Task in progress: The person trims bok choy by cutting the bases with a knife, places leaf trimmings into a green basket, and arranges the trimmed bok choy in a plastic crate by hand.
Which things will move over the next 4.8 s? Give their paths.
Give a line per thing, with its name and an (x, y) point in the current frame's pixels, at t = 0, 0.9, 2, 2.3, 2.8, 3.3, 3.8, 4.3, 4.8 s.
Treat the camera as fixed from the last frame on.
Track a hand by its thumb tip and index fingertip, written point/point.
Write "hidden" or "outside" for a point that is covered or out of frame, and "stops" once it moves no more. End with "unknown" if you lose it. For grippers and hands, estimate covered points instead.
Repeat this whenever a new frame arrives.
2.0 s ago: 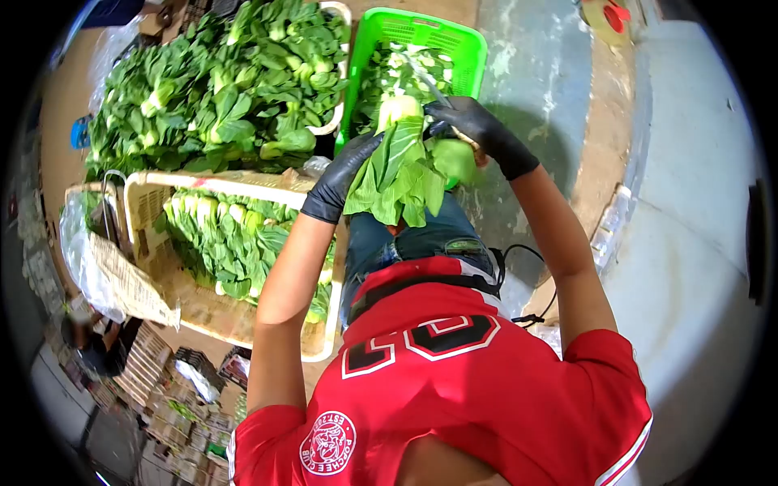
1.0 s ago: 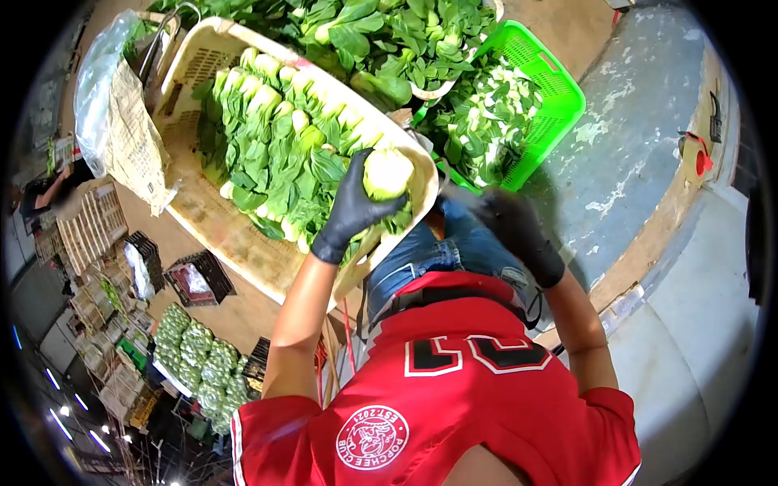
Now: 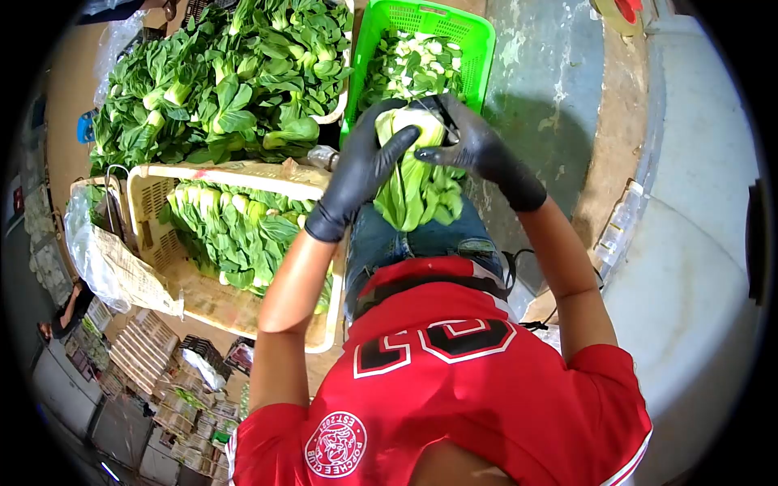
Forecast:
steel knife: (440, 115) (439, 60) (333, 78) (347, 109) (380, 181) (453, 115) (494, 87) (429, 90) (343, 103)
thick bok choy: (413, 164) (422, 97) hidden hidden hidden hidden hidden hidden hidden
bok choy: hidden (270, 286) (263, 309) (258, 264) (361, 179) (413, 178) (411, 170) (465, 142) (325, 197)
left hand: (417, 135)/(398, 107) (271, 263)/(267, 258) (234, 318)/(236, 303) (262, 255)/(249, 235) (381, 191)/(351, 156) (408, 140)/(409, 125) (410, 129)/(418, 124) (357, 137)/(342, 123) (308, 175)/(332, 157)
right hand: (421, 158)/(425, 105) (418, 80)/(424, 56) (322, 91)/(335, 103) (347, 170)/(363, 164) (399, 180)/(415, 175) (431, 162)/(436, 122) (477, 100)/(491, 82) (485, 100)/(456, 97) (342, 150)/(334, 134)

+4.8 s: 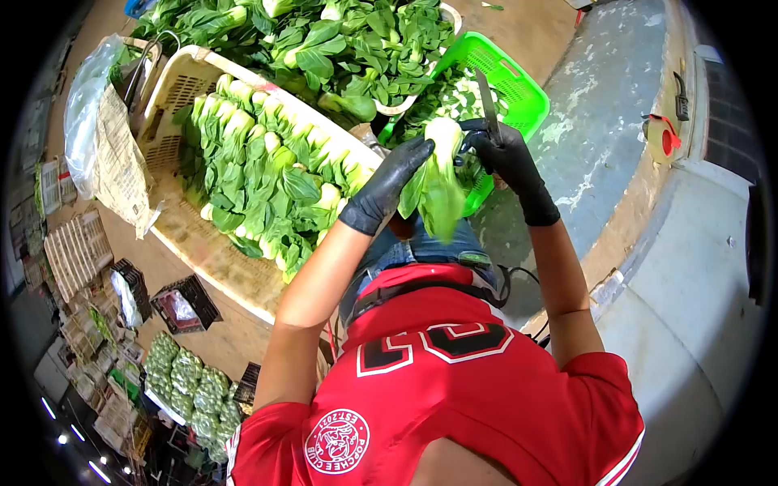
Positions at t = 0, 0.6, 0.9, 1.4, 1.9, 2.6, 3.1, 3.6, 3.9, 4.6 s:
steel knife: (489, 109) (511, 135) (482, 183) (484, 172) (486, 163) (464, 191) (457, 189) (447, 186) (505, 195) (520, 153)
bok choy: (438, 173) (440, 173) (444, 145) (421, 137) hidden hidden hidden hidden hidden hidden
large bok choy: hidden hidden hidden hidden (251, 155) (240, 131) (226, 183) (427, 184) (460, 206) (449, 191)
left hand: (433, 146)/(445, 143) (450, 149)/(447, 138) (432, 119)/(425, 113) (410, 122)/(403, 120) (251, 111)/(242, 102) (242, 125)/(232, 123) (198, 188)/(185, 164) (458, 197)/(437, 145) (495, 212)/(488, 166) (502, 168)/(495, 159)
right hand: (465, 143)/(463, 126) (509, 145)/(510, 136) (466, 192)/(473, 174) (432, 186)/(439, 174) (471, 185)/(470, 166) (453, 201)/(452, 186) (412, 192)/(420, 197) (464, 188)/(480, 189) (498, 206)/(503, 211) (516, 184)/(511, 163)

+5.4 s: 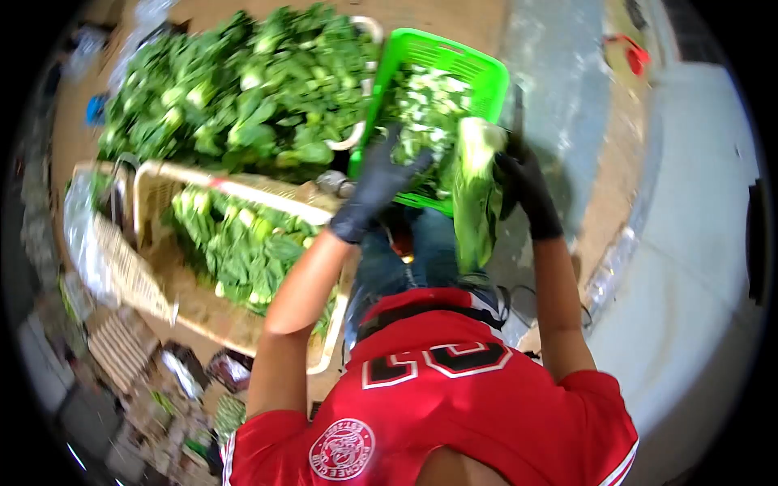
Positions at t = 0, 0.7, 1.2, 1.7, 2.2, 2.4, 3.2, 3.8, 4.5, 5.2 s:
steel knife: (518, 122) (460, 154) (418, 195) (282, 264) (460, 181) (456, 185) (261, 95) (310, 204) (481, 163) (491, 165)
large bok choy: (478, 182) (188, 129) hidden hidden hidden hidden hidden hidden hidden hidden
bok choy: hidden (185, 217) (194, 217) (260, 255) (387, 213) (429, 201) (203, 123) hidden hidden hidden
bok choy: hidden hidden hidden hidden hidden hidden (176, 222) (182, 246) (423, 211) (438, 192)
left hand: (434, 158)/(412, 125) (192, 209)/(175, 210) (204, 217)/(190, 216) (280, 268)/(246, 238) (404, 229)/(378, 186) (441, 218)/(417, 170) (195, 224)/(180, 219) (194, 238)/(168, 226) (435, 227)/(412, 176) (453, 211)/(430, 160)
right hand: (496, 156)/(490, 137) (450, 165)/(457, 169) (409, 204)/(410, 200) (299, 254)/(302, 243) (460, 202)/(466, 203) (432, 210)/(444, 167) (249, 111)/(270, 109) (311, 216)/(322, 208) (475, 189)/(484, 193) (471, 187)/(474, 169)

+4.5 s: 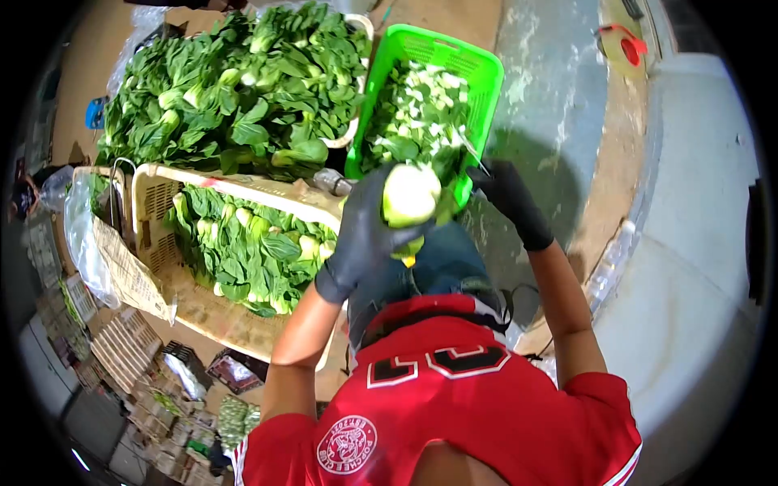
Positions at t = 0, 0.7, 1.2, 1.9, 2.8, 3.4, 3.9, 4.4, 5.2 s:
steel knife: (474, 156) (484, 157) (475, 148) (461, 134) (420, 131) (414, 201) (267, 239) (437, 170) (377, 123)
bok choy: (410, 204) (426, 184) (440, 208) (438, 182) (243, 139) hidden hidden hidden hidden
bok choy: hidden hidden hidden hidden hidden (178, 205) (239, 241) (360, 205) (369, 181)
left hand: (424, 221)/(398, 169) (443, 204)/(418, 153) (428, 204)/(421, 163) (444, 188)/(425, 147) (218, 152)/(237, 134) (182, 200)/(171, 203) (254, 249)/(232, 231) (379, 219)/(355, 183) (303, 180)/(321, 166)
right hand: (468, 182)/(478, 187) (463, 180)/(466, 162) (447, 215)/(440, 152) (454, 173)/(455, 147) (414, 150)/(415, 157) (407, 214)/(414, 229) (275, 229)/(285, 221) (426, 185)/(440, 186) (365, 146)/(388, 161)

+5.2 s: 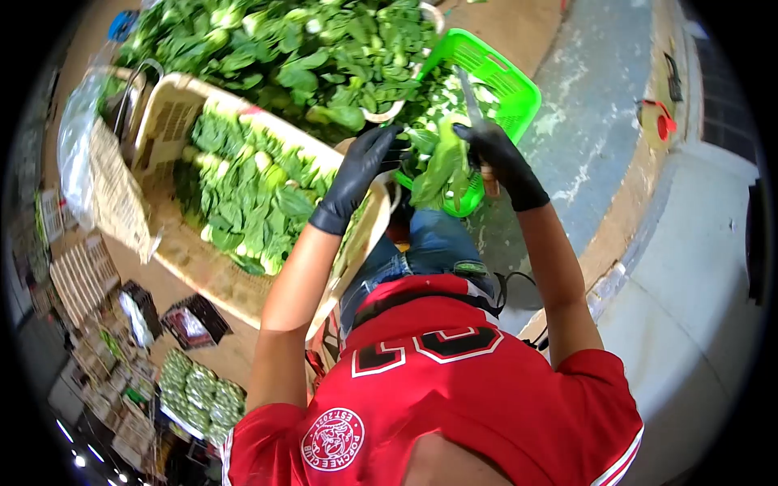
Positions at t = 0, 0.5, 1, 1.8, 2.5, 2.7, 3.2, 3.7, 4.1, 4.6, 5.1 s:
steel knife: (473, 112) (347, 117) (441, 100) (457, 170) (474, 181) (521, 162) (466, 146) (442, 155) (352, 196) (488, 173) (526, 159)
bok choy: (446, 160) (360, 171) (388, 186) hidden hidden hidden hidden hidden hidden hidden hidden
small bok choy: hidden hidden hidden (242, 161) (433, 185) (455, 192) hidden hidden hidden hidden hidden
thick bok choy: hidden hidden hidden hidden hidden hidden hidden (258, 170) (281, 192) (452, 199) (460, 201)
left hand: (390, 136)/(403, 131) (352, 157)/(362, 149) (370, 173)/(383, 156) (253, 160)/(238, 155) (447, 202)/(434, 170) (469, 180)/(463, 159) (191, 75)/(209, 64) (270, 171)/(252, 165) (290, 196)/(274, 161) (462, 222)/(452, 167) (493, 185)/(486, 171)
right hand: (457, 127)/(467, 149) (354, 148)/(372, 119) (449, 130)/(441, 119) (455, 190)/(451, 191) (468, 195)/(476, 197) (493, 175)/(499, 165) (450, 169)/(446, 162) (431, 176)/(426, 174) (366, 199)/(377, 193) (488, 190)/(493, 198) (511, 196)/(509, 182)

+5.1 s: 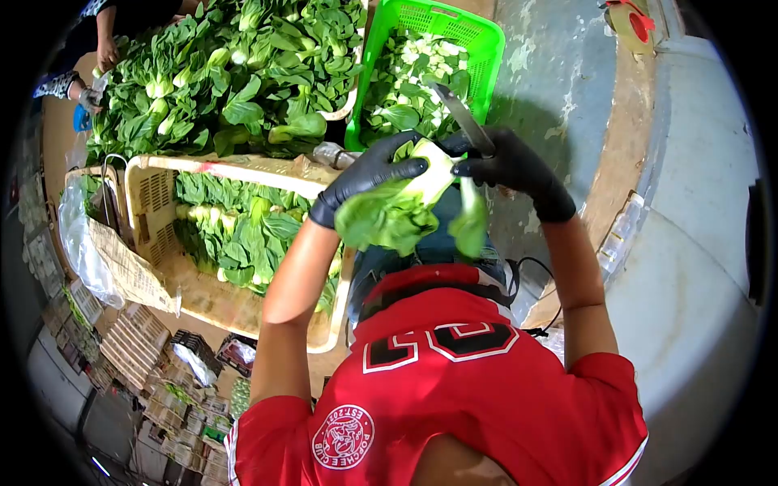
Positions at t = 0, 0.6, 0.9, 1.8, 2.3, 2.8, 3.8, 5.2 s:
steel knife: (464, 120) (431, 69) (253, 47) (285, 255) (371, 198) (485, 133) (463, 74) (380, 197)
thick bok choy: (401, 194) (422, 109) hidden hidden hidden hidden hidden hidden
bok choy: hidden (229, 231) (243, 224) (259, 252) (387, 210) (456, 170) (457, 129) hidden
bok choy: hidden hidden hidden hidden hidden hidden (233, 216) (349, 196)
left hand: (428, 167)/(428, 148) (341, 177)/(301, 150) (254, 220)/(239, 215) (288, 256)/(252, 233) (401, 220)/(374, 181) (422, 134)/(419, 126) (226, 200)/(224, 198) (382, 219)/(342, 171)
right hand: (456, 171)/(454, 153) (413, 91)/(418, 73) (237, 69)/(252, 62) (304, 241)/(306, 231) (433, 168)/(442, 170) (461, 168)/(462, 119) (449, 99)/(458, 76) (400, 196)/(416, 186)

